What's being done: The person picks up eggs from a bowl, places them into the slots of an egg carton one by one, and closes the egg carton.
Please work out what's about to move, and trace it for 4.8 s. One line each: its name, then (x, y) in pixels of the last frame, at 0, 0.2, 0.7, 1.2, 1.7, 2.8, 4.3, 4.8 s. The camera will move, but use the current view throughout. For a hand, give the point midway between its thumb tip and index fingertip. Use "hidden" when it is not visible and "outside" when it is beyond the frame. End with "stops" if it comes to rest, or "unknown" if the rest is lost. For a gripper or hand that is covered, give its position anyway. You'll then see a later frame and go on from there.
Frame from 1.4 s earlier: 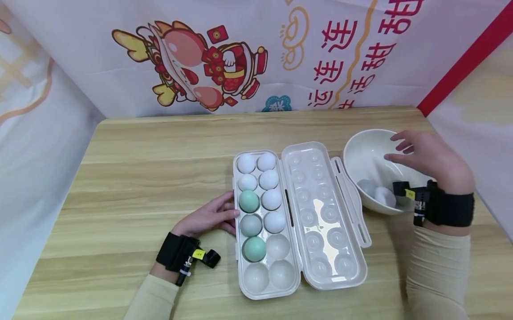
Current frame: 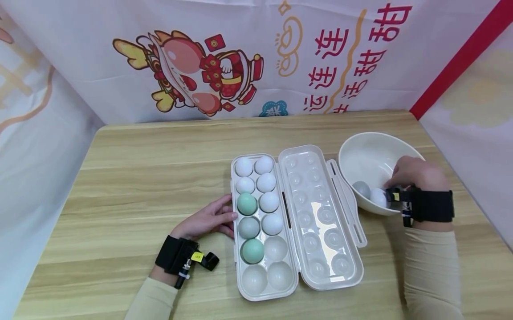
gray egg: hidden hidden hidden hidden (390, 173) (365, 160) (330, 174) (321, 191)
right hand: (384, 187) (385, 187) (386, 187) (386, 181) (384, 173) (358, 161) (320, 178) (312, 194)

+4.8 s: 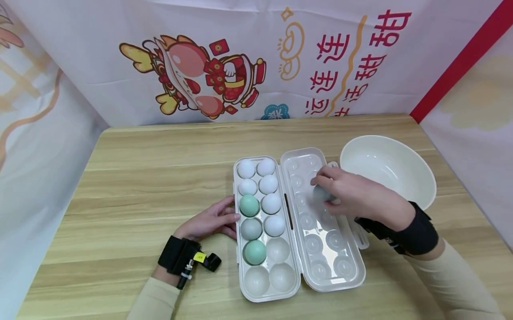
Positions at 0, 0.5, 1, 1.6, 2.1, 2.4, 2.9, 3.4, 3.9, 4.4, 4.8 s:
gray egg: (323, 192) (309, 202) (297, 212) hidden hidden hidden hidden hidden hidden (279, 248) (279, 248)
right hand: (314, 196) (306, 201) (294, 212) (283, 233) (269, 249) (266, 250) (267, 247) (265, 245) (268, 244) (279, 232) (289, 224)

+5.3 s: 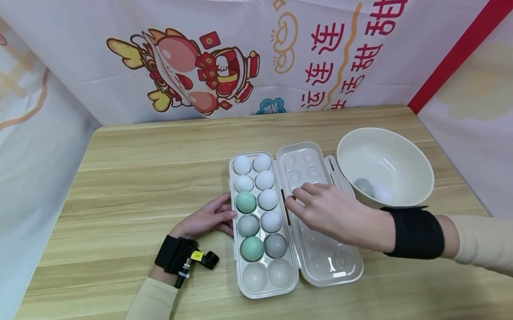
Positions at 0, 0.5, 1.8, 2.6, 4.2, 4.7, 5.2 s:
white egg: (383, 193) (383, 193) (383, 193) (383, 193) (377, 190) (376, 187) (376, 177)
right hand: (297, 202) (312, 191) (355, 161) (371, 174) (368, 192) (370, 191) (367, 182)

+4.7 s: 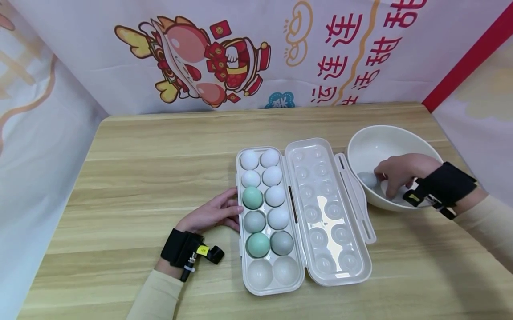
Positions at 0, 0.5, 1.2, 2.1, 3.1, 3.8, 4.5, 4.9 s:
white egg: (390, 188) (390, 178) (389, 171) (379, 168) (348, 200) (319, 231) hidden hidden
right hand: (381, 191) (378, 182) (376, 174) (365, 172) (338, 201) (310, 226) (284, 253) (269, 268)

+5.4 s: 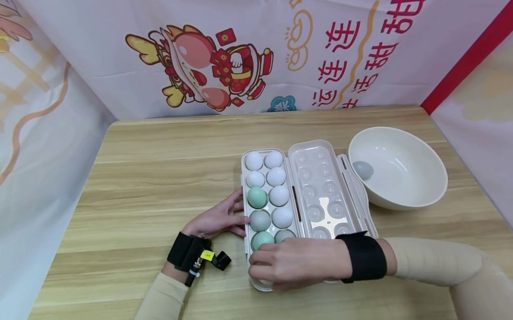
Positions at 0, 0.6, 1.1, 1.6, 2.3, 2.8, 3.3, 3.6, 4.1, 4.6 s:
right hand: (262, 278) (257, 274) (256, 274) (258, 273) (270, 243) (279, 233) (293, 221) (301, 215) (316, 201) (327, 196)

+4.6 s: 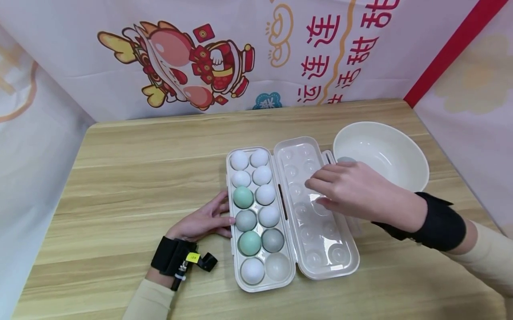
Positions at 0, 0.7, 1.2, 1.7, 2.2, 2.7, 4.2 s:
right hand: (311, 193) (326, 180) (333, 170) (341, 163) (341, 165) (338, 169) (345, 167)

